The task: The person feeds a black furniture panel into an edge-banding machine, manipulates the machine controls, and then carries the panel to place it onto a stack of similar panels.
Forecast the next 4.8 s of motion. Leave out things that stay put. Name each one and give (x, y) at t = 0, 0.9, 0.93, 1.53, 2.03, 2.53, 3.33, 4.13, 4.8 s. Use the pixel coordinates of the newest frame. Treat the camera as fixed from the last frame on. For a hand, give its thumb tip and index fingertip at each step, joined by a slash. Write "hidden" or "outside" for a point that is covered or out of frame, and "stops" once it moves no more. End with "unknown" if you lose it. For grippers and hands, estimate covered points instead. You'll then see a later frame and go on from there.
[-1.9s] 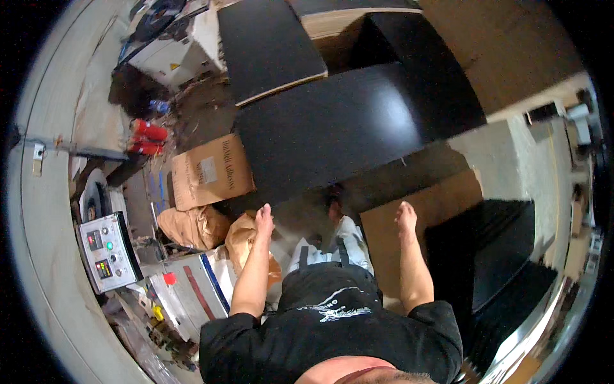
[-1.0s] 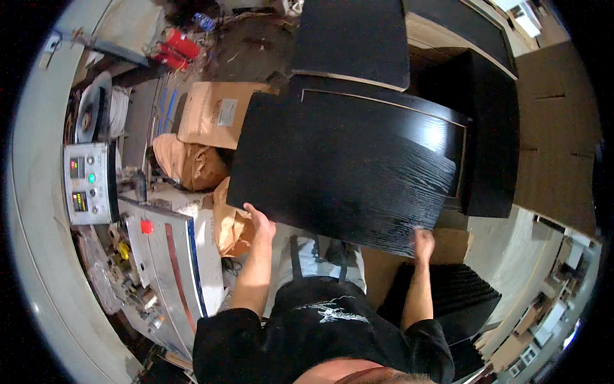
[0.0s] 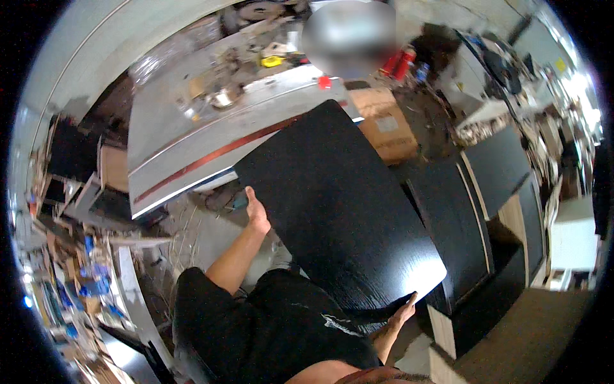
black wood-grain furniture panel: (343, 211) (290, 186) (290, 186) (288, 199) (292, 218) (280, 186) (286, 189) (280, 192) (268, 184)
left hand: (250, 187)/(268, 188) (223, 179)/(237, 198) (225, 180)/(234, 200) (321, 48)/(323, 36) (342, 34)/(343, 26) (247, 147)/(249, 129) (224, 144)/(209, 132) (219, 133)/(209, 121) (212, 137)/(204, 123)
right hand: (415, 293)/(405, 296) (362, 270)/(354, 270) (361, 269)/(355, 269) (357, 272)/(350, 275) (356, 282)/(350, 285) (355, 275)/(354, 277) (358, 277)/(370, 279) (345, 275)/(365, 281) (328, 276)/(349, 283)

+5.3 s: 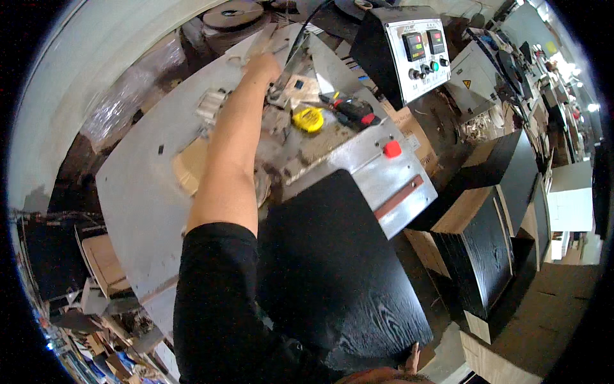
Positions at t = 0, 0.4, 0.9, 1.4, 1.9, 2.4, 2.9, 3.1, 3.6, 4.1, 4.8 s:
black wood-grain furniture panel: (326, 283) (326, 292) (336, 281) (344, 293) (337, 296) (341, 293) (336, 288) (330, 291) (285, 304) (262, 309) (247, 315)
left hand: (275, 67)/(270, 64) (279, 72)/(280, 72) outside (260, 262)/(240, 242) (256, 252)/(236, 234) (273, 252)/(241, 232) (263, 245)/(234, 226) (253, 246)/(226, 229) (204, 236)/(192, 223) (178, 246)/(173, 234) (195, 239)/(189, 229)
right hand: (420, 342)/(415, 349) (423, 342)/(418, 351) (423, 343)/(421, 348) (420, 343)/(419, 337) (424, 345)/(421, 336) (420, 345)/(421, 337) (424, 340)/(431, 333) (422, 342)/(432, 336) (379, 371)/(393, 368) (362, 377)/(377, 374) (348, 382)/(364, 379)

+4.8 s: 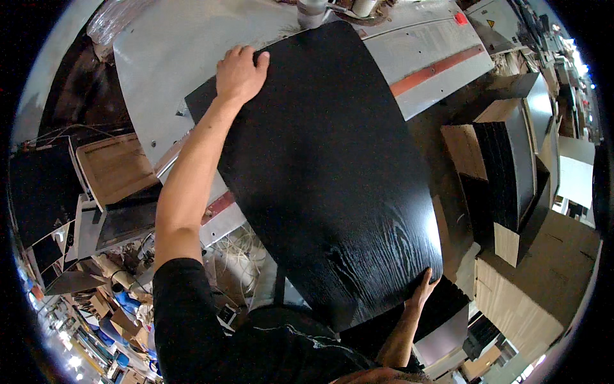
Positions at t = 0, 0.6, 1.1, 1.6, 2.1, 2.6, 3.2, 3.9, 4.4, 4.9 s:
black wood-grain furniture panel: (324, 168) (329, 171) (339, 144) (333, 129) (330, 120) (298, 123) (274, 131) (271, 160) (283, 185) (318, 183)
left hand: (264, 55)/(251, 51) (293, 238)/(275, 238) (353, 216)/(350, 238) (348, 197)/(354, 217) (333, 194)/(340, 211) (298, 218)/(311, 243) (132, 187)/(144, 197) (148, 249)/(157, 254) (183, 293)/(190, 292) (274, 325)/(280, 318)
right hand: (431, 270)/(439, 269) (454, 231)/(462, 231) (483, 153)/(488, 156) (474, 138)/(478, 130) (459, 110)/(464, 97) (437, 101)/(441, 86) (413, 88)/(417, 75) (371, 76)/(376, 61) (351, 84)/(352, 60) (427, 75)/(428, 74)

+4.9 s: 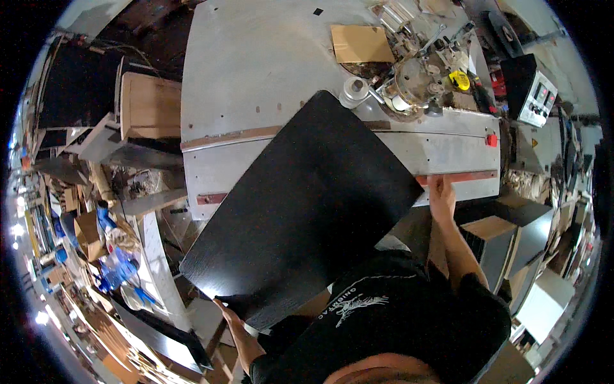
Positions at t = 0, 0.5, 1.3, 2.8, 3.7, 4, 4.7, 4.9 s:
black wood-grain furniture panel: (302, 211) (300, 203) (284, 200) (262, 215) (268, 183) (259, 199) (269, 218) (268, 224)
left hand: (212, 299)/(219, 296) (245, 316)/(251, 313) unknown
right hand: (428, 180)/(432, 177) (388, 185)/(396, 189) (355, 155)/(365, 167) (296, 144)/(285, 127) (329, 81)/(329, 82) (265, 84)/(276, 80) (257, 67)/(274, 56) (248, 79)/(261, 64)

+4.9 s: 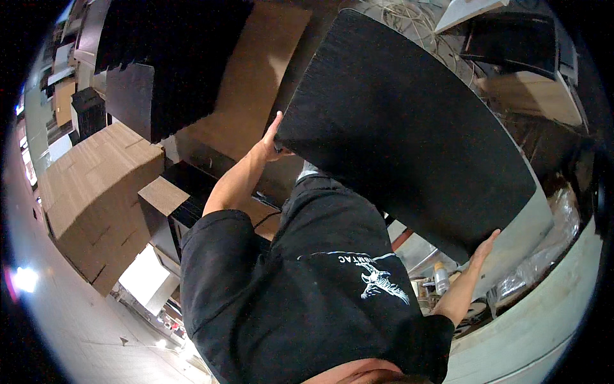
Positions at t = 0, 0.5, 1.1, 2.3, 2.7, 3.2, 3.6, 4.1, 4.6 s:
black wood-grain furniture panel: (405, 134) (423, 138) (425, 144) (437, 153) (446, 133) (318, 186) (180, 226) (76, 126) (57, 208)
left hand: (279, 113)/(298, 125) (286, 96)/(299, 109) (301, 70)/(308, 80) (327, 39)/(326, 46) (262, 26)/(282, 36) (142, 221)/(147, 156) (143, 266)/(128, 247) (112, 226)/(111, 219) (96, 264)/(96, 255)
right hand: (500, 228)/(496, 228) (496, 239)/(493, 237) (493, 238)/(484, 228) (448, 244)/(440, 222) (480, 261)/(485, 233) (510, 241)/(508, 139) (396, 180)/(378, 94) (155, 72)/(169, 47) (63, 126)/(71, 108)

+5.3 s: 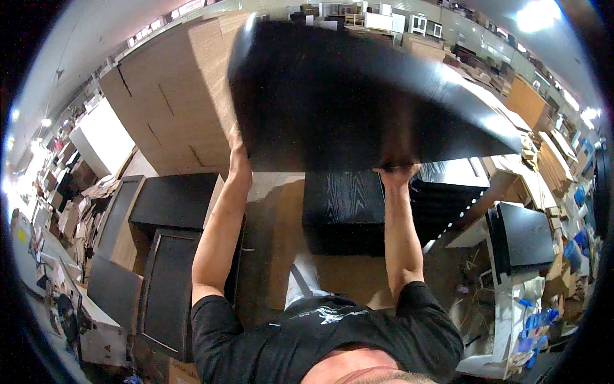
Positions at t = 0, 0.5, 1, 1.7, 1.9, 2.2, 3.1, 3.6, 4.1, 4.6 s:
black wood-grain furniture panel: (350, 110) (325, 211) (334, 199) (336, 186) (336, 184) (336, 183) (336, 180) (336, 183) (333, 187) (326, 179)
left hand: (234, 131)/(251, 125) (261, 170)/(268, 166) (288, 193)/(290, 194) (308, 185)/(300, 182) (310, 184)/(303, 181) (308, 186)/(303, 182) (307, 214)/(295, 211) (303, 215)/(295, 215) (301, 226)/(294, 233) (271, 336)/(269, 342)
right hand: (414, 147)/(402, 131) (378, 174)/(367, 180) (367, 190)/(375, 186) (365, 184)/(374, 178) (366, 185)/(375, 179) (365, 186)/(374, 179) (370, 218)/(376, 217) (369, 225)/(366, 229) (373, 253)/(371, 257) (381, 320)/(380, 321)

